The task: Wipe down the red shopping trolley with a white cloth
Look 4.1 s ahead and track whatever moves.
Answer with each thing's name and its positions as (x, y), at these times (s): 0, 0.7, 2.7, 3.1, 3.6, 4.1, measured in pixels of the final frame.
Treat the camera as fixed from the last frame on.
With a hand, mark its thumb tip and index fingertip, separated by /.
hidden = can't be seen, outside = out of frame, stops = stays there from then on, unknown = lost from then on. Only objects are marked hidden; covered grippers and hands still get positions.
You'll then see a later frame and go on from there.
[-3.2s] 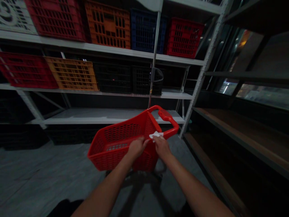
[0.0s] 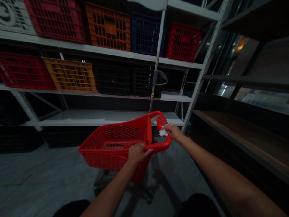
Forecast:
red shopping trolley: (126, 148) (126, 148) (131, 148) (131, 148) (132, 147) (134, 145)
white cloth: (163, 131) (173, 138) (154, 137) (153, 137) (158, 127) (160, 128)
left hand: (153, 149)/(146, 145) (151, 150)/(145, 146) (165, 155)/(157, 149) (163, 157)/(155, 151) (158, 160)/(150, 156) (154, 161)/(148, 156)
right hand: (167, 130)/(162, 131) (174, 143)/(172, 141) (155, 132)/(153, 133) (154, 133)/(152, 136) (160, 124)/(159, 127) (164, 132)/(161, 130)

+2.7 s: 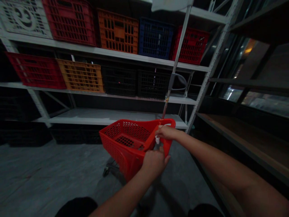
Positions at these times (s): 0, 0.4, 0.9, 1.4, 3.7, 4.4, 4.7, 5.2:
red shopping trolley: (135, 148) (136, 148) (137, 147) (139, 145) (141, 144) (137, 145) stops
white cloth: (158, 138) (157, 138) (162, 129) (165, 130) (174, 132) (162, 132) (157, 133) (158, 135)
left hand: (169, 156)/(161, 150) (167, 159)/(160, 152) (162, 161)/(155, 157) (158, 163)/(152, 157) (147, 163)/(145, 153) (144, 157)/(137, 150) (144, 152)/(132, 151) (140, 153)/(130, 151)
right hand: (159, 134)/(158, 134) (159, 135)/(156, 137) (165, 126)/(164, 128) (169, 134)/(165, 132) (175, 129)/(173, 128) (161, 131)/(161, 132) (157, 133)/(158, 136) (157, 135)/(156, 137)

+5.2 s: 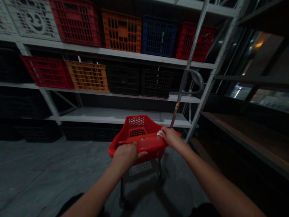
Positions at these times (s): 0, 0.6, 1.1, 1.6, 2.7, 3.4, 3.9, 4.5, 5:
white cloth: (161, 133) (168, 139) (174, 141) (177, 133) (173, 139) (171, 136) (169, 143) (166, 146) (162, 148)
left hand: (144, 151)/(134, 148) (144, 148)/(134, 146) (143, 147)/(133, 144) (142, 145)/(132, 144) (133, 144)/(127, 138) (161, 149)/(160, 141) (163, 147)/(158, 148) (154, 151)/(151, 153) (148, 148)/(145, 151)
right hand: (160, 133)/(159, 135) (169, 147)/(164, 143) (172, 147)/(170, 145) (179, 133)/(177, 134) (174, 149)/(170, 145) (172, 135)/(170, 136) (170, 141)/(169, 143) (166, 144)/(165, 146) (162, 147)/(161, 146)

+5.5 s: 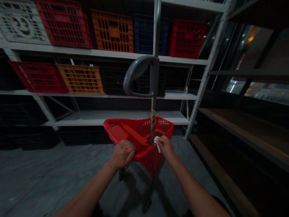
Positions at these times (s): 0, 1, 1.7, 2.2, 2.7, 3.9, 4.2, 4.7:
red shopping trolley: (143, 141) (148, 144) (145, 147) (147, 147) (146, 148) (146, 152) stops
white cloth: (157, 142) (148, 147) (127, 139) (124, 139) (122, 139) (127, 134) (127, 136) (126, 138)
right hand: (157, 141)/(154, 142) (147, 145)/(144, 146) (129, 142)/(125, 144) (125, 144)/(123, 145) (123, 142)/(120, 143) (129, 135)/(126, 136) (128, 138)/(125, 139) (129, 138)/(125, 139)

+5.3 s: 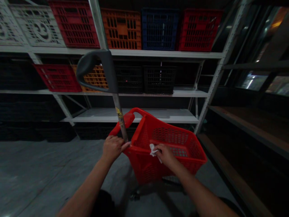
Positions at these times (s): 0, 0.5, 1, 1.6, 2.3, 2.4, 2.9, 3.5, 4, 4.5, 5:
white cloth: (154, 150) (140, 149) (150, 151) (166, 151) (156, 183) (162, 192) (168, 196) (158, 178) (162, 188) (162, 193) (156, 188)
left hand: (129, 143)/(123, 145) (127, 143)/(120, 145) (128, 143)/(122, 145) (127, 144)/(120, 139) (157, 177)/(157, 177) (160, 187)/(162, 185) (166, 191)/(168, 186) (158, 173)/(158, 171) (162, 184)/(160, 186) (163, 187)/(159, 183) (156, 176)/(152, 189)
right hand: (157, 152)/(153, 152) (142, 148)/(138, 149) (154, 151)/(150, 151) (168, 151)/(167, 148) (164, 147)/(166, 149) (164, 142)/(165, 144) (158, 135)/(159, 137) (158, 183)/(155, 169) (164, 187)/(163, 176) (166, 173)/(165, 179) (161, 172)/(160, 170)

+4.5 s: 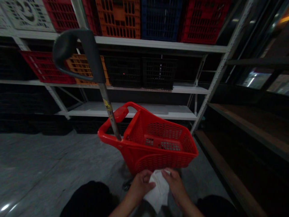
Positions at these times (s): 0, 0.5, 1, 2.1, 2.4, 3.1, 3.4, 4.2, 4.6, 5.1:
red shopping trolley: (150, 142) (150, 142) (150, 142) (149, 143) (150, 142) (150, 142) (150, 141) (149, 139) (148, 137) (147, 136)
white cloth: (158, 189) (152, 184) (148, 186) (151, 150) (152, 153) (134, 145) (141, 148) (158, 147) (142, 142) (147, 143)
left hand: (158, 184)/(154, 179) (151, 173)/(148, 185) (147, 173)/(143, 182) (122, 138)/(118, 141) (122, 138)/(118, 141) (122, 138)/(118, 140) (122, 137)/(118, 139) (122, 133)/(119, 136) (122, 131)/(118, 132) (122, 128)/(117, 131)
right hand: (162, 170)/(161, 175) (157, 169)/(157, 167) (150, 179)/(145, 175) (158, 155)/(151, 148) (152, 150)/(151, 144) (135, 141)/(133, 143) (141, 144)/(140, 146) (159, 144)/(157, 145) (144, 139)/(140, 138) (149, 141)/(147, 140)

